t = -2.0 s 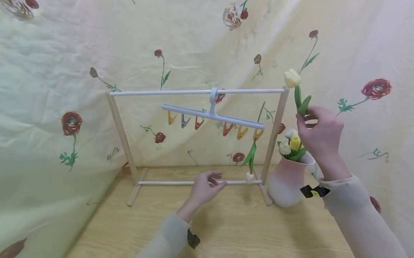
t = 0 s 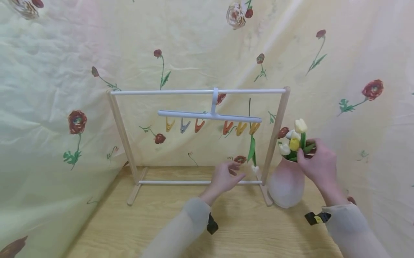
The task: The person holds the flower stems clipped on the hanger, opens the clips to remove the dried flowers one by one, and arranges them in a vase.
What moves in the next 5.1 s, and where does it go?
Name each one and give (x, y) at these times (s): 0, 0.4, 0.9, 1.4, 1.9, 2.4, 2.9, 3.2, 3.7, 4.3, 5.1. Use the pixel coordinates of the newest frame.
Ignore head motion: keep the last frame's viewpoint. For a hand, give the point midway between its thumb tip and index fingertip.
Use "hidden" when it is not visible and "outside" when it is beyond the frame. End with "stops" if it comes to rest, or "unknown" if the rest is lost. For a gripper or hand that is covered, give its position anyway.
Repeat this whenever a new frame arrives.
cream-yellow tulip: (303, 139) (302, 142) (309, 146) stops
left hand: (251, 171) (256, 165) (253, 158) (254, 157) (259, 159) (256, 161) (253, 162) (253, 163) (254, 163) (256, 166) (258, 167)
right hand: (310, 147) (310, 145) (315, 145) (315, 146) (318, 148) (320, 147) (310, 140) (285, 142) (268, 139) (262, 133) (260, 135)

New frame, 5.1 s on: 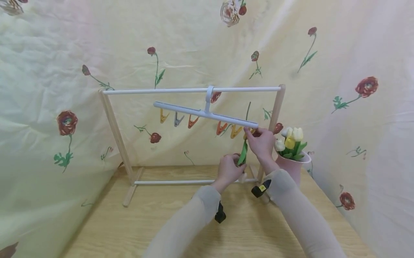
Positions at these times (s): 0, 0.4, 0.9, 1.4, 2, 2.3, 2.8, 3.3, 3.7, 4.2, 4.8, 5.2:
white tulip: (245, 148) (243, 150) (236, 159) (227, 172) (219, 180) (215, 183) (207, 182) (205, 180) (208, 180) stops
light blue hanger with colored clips: (206, 115) (207, 115) (209, 114) (208, 114) (207, 112) (206, 113) (209, 113) (220, 115) stops
left hand: (252, 164) (249, 164) (239, 173) (224, 184) (213, 187) (208, 188) (200, 186) (198, 183) (199, 182) (201, 182) stops
right hand: (254, 132) (254, 132) (254, 133) (254, 134) (252, 136) (252, 137) (255, 137) (261, 140) (243, 150) (224, 166) (220, 182) (220, 183)

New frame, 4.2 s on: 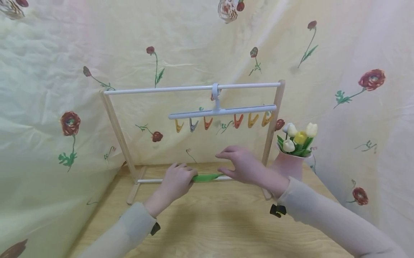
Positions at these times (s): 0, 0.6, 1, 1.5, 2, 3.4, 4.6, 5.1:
white tulip: (210, 177) (210, 178) (211, 179) (211, 178) (223, 164) (291, 100) (306, 110) (298, 128)
left hand: (202, 179) (203, 179) (204, 179) (204, 178) (200, 169) (242, 178) (272, 182) (277, 179)
right hand: (224, 164) (220, 179) (221, 180) (222, 177) (235, 162) (299, 105) (314, 117) (307, 133)

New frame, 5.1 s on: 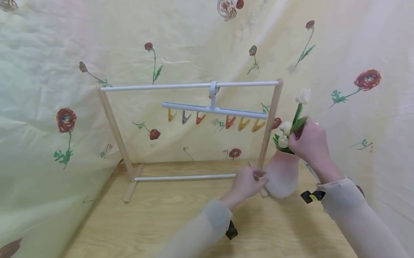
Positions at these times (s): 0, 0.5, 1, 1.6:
white tulip: (295, 127) (289, 135) (290, 136) (289, 131)
left hand: (274, 177) (282, 168) (288, 158) unknown

